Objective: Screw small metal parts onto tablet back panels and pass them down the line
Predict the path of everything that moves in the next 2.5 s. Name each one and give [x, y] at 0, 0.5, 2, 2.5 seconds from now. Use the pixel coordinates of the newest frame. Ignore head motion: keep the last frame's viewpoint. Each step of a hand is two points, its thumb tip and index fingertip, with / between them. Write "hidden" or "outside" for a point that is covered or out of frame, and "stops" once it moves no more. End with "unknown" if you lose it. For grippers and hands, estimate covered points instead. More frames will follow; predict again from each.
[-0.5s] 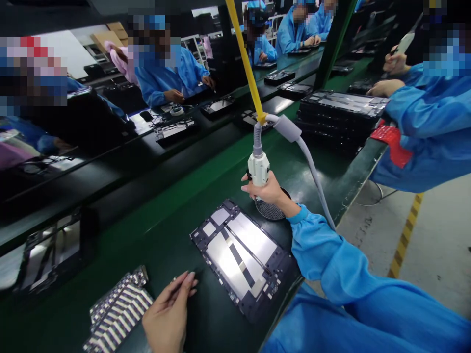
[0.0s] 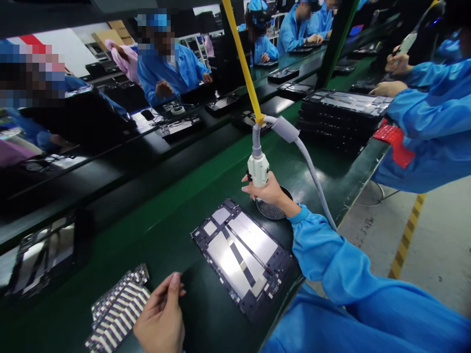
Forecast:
white electric screwdriver: [258, 172] [235, 191] [179, 234] [181, 239]
left hand: [177, 276]/[172, 277] [171, 278]/[184, 270] [183, 278]/[185, 271] [186, 281]/[189, 275]
right hand: [240, 189]/[243, 184] [203, 222]/[205, 207] [156, 272]/[162, 256] [157, 279]/[161, 259]

